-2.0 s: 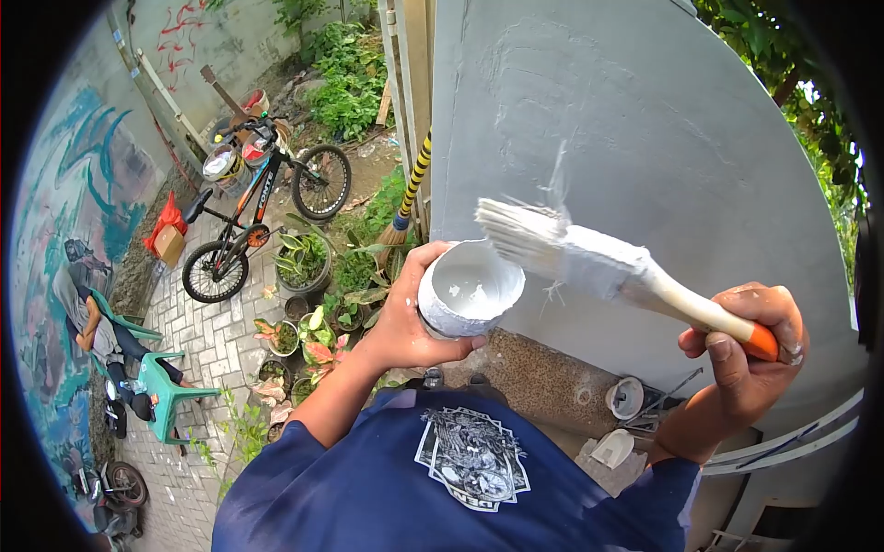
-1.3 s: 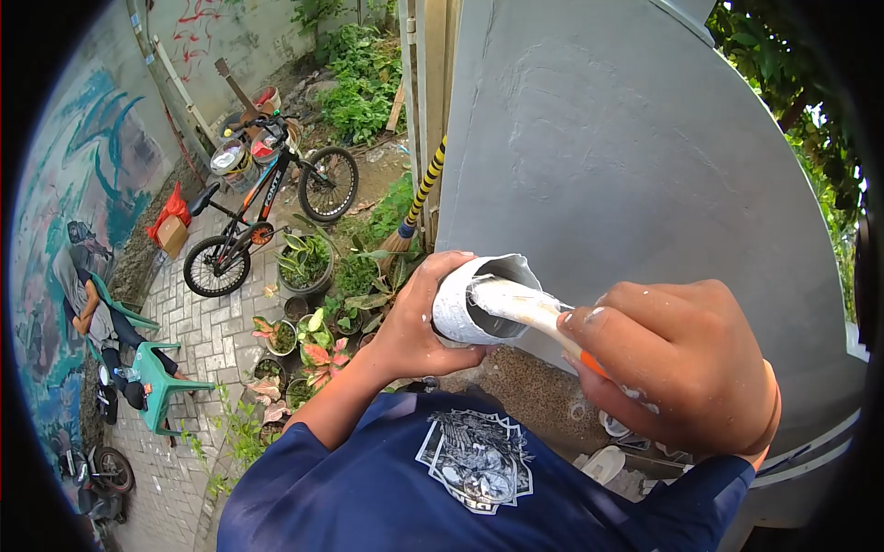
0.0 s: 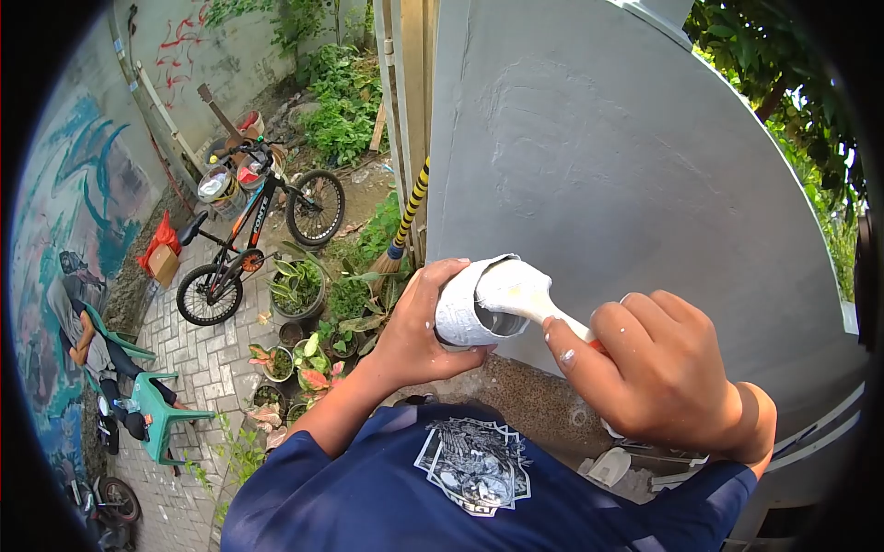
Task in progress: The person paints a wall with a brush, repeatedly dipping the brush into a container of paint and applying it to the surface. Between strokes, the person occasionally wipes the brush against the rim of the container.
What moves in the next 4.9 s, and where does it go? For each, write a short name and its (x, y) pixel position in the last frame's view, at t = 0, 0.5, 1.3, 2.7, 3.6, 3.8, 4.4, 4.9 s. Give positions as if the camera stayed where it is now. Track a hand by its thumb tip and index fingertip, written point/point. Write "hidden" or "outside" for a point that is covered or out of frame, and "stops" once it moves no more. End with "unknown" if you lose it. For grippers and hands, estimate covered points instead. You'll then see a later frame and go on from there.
paintbrush with orange-tipped handle: (525, 294) (521, 307) (533, 324) (447, 384) (492, 347) (535, 319) (590, 330) (511, 364)
small paint-covered plastic container: (477, 302) (474, 308) (462, 313) (393, 382) (405, 364) (405, 353) (382, 355) (438, 380)
left hand: (484, 341)/(467, 261) (478, 345)/(466, 267) (469, 351)/(452, 270) (383, 407)/(468, 342) (433, 347)/(444, 320) (439, 334)/(445, 322) (370, 349)/(427, 360) (425, 354)/(454, 351)
right hand: (597, 349)/(582, 327) (584, 366)/(573, 351) (631, 389)/(602, 372) (585, 390)/(531, 412) (581, 354)/(565, 363) (600, 333)/(605, 327) (596, 371)/(591, 359) (514, 392)/(513, 383)

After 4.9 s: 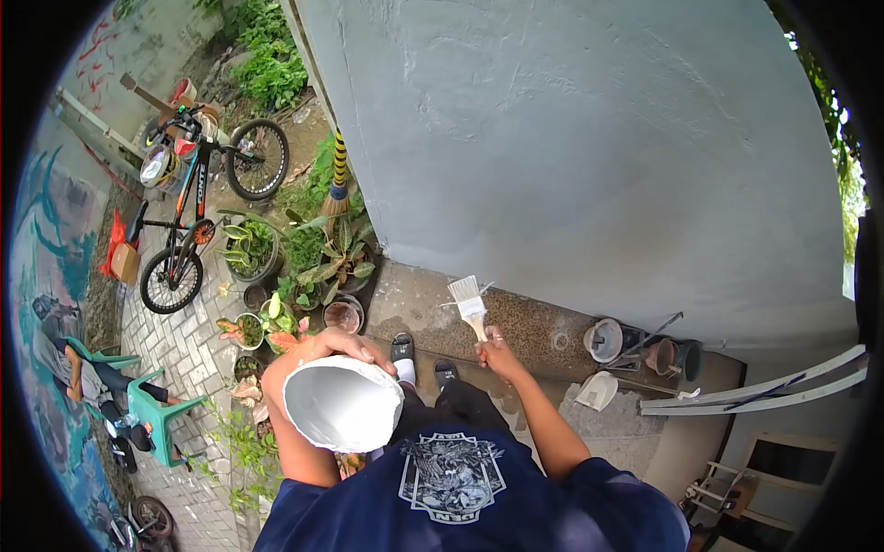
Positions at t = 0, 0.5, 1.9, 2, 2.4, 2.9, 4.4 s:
paintbrush with orange-tipped handle: (472, 310) (476, 292) (510, 253) (509, 252) (513, 255) (469, 281) (500, 236)
small paint-covered plastic container: (343, 403) (390, 426) (411, 410) (410, 410) (404, 418) (375, 410) (312, 396)
left hand: (318, 375)/(362, 357) (377, 412)/(393, 405) (410, 393)/(416, 393) (412, 393)/(417, 393) (404, 415)/(408, 399) (368, 406)/(373, 397) (344, 418)/(290, 378)
right hand: (479, 343)/(478, 331) (477, 304)/(479, 308) (523, 270)/(522, 277) (522, 269)/(521, 275) (508, 276)/(507, 273) (468, 288)/(467, 294) (506, 253)/(497, 264)

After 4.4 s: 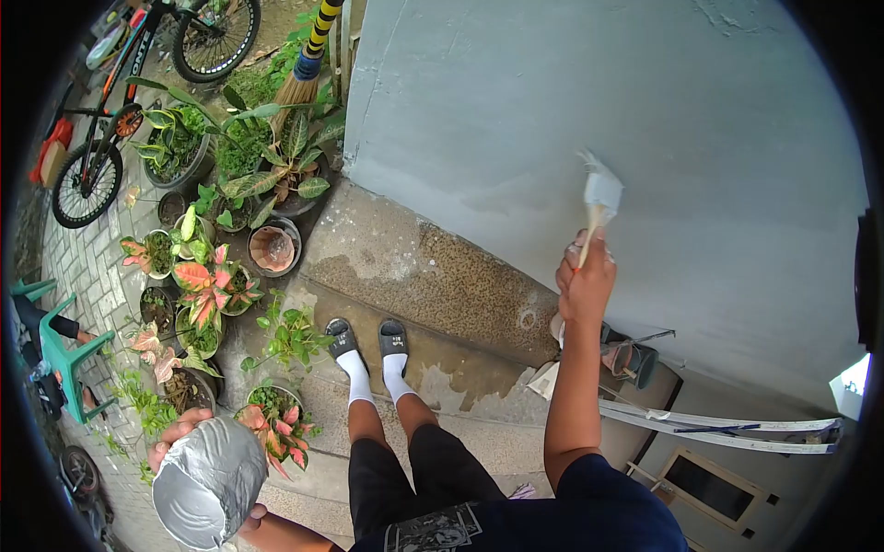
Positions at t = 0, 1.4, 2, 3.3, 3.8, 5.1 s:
paintbrush with orange-tipped handle: (601, 199) (515, 205) (657, 230) (567, 203) (463, 211) (681, 239)
small paint-covered plastic container: (209, 482) (152, 407) (190, 382) (224, 366) (208, 402) (244, 388)
left hand: (279, 525)/(161, 439) (185, 403)/(144, 401) (243, 380)/(221, 368) (277, 368)/(235, 351) (253, 400)/(207, 387) (287, 387)/(258, 371)
right hand: (603, 231)/(579, 243) (503, 216)/(489, 223) (646, 257)/(619, 263) (556, 217)/(535, 223) (469, 222)/(459, 236) (651, 249)/(622, 242)

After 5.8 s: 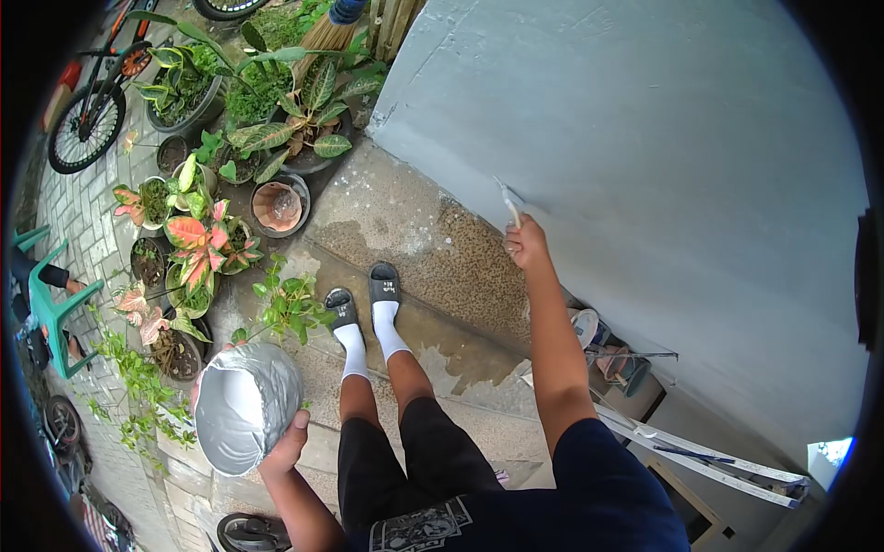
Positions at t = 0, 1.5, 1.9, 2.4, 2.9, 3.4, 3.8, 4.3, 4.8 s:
paintbrush with orange-tipped handle: (511, 206) (628, 213) (490, 195) (839, 381) (467, 239) (745, 237) hidden (520, 234) hidden
small paint-covered plastic container: (247, 407) (229, 393) (237, 381) (236, 386) (243, 404) (208, 483) hidden hidden hidden
left hand: (290, 409)/(241, 381) (283, 405)/(239, 365) (288, 392)/(235, 355) (287, 402)/(243, 370) (294, 419)/(247, 385) (284, 505)/(173, 455) unknown
right hand: (522, 213)/(513, 222) (617, 226)/(586, 222) (495, 202)/(483, 210) (815, 379)/(803, 355) (466, 254)/(454, 267) (747, 276)/(726, 288) unknown

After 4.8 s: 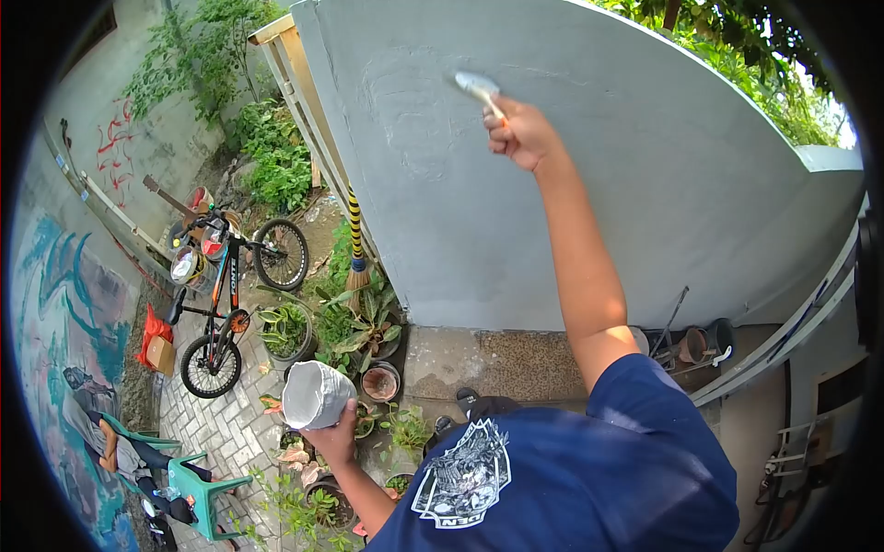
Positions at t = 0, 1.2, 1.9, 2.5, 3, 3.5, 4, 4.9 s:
paintbrush with orange-tipped handle: (481, 90) (548, 68) (486, 273) (486, 288) (483, 301) (481, 302) (480, 284) (488, 269)
small paint-covered plastic container: (316, 395) (320, 394) (319, 349) (345, 279) (355, 257) (339, 266) (335, 263) (357, 244)
left hand: (351, 402)/(299, 393) (353, 402)/(309, 386) (352, 357)/(311, 342) (374, 288)/(325, 272) (386, 270)/(342, 249) (369, 276)/(319, 257) (364, 274)/(320, 256) (385, 258)/(348, 238)
right hand: (494, 96)/(491, 113) (555, 65)/(535, 87) (489, 278)/(486, 293) (493, 289)/(490, 306) (489, 304)/(487, 321) (485, 305)/(484, 322) (485, 291)/(481, 310) (495, 275)/(492, 295)

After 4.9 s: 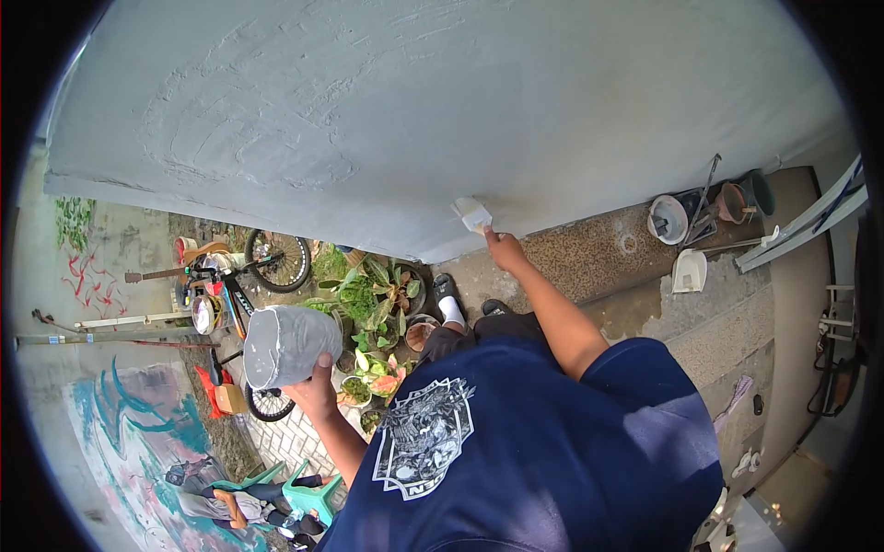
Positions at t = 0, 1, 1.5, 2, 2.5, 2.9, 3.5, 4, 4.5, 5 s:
paintbrush with orange-tipped handle: (477, 219) (469, 224) (469, 224) (470, 217) (469, 220) (467, 231) (434, 231) (486, 220) (476, 216) (473, 220)
left hand: (325, 352)/(281, 333) (329, 345)/(278, 325) (331, 354)/(278, 338) (327, 355)/(274, 339) (325, 352)/(278, 336) (323, 358)/(276, 341) (329, 358)/(278, 337) (326, 365)/(274, 350) (330, 356)/(288, 339) (337, 359)/(294, 339)
right hand: (487, 226)/(492, 247) (481, 234)/(488, 254) (478, 232)/(484, 255) (478, 227)/(482, 249) (479, 232)/(483, 254) (474, 238)/(480, 258) (441, 240)/(449, 258) (490, 228)/(490, 249) (480, 223)/(483, 243) (477, 229)/(481, 249)

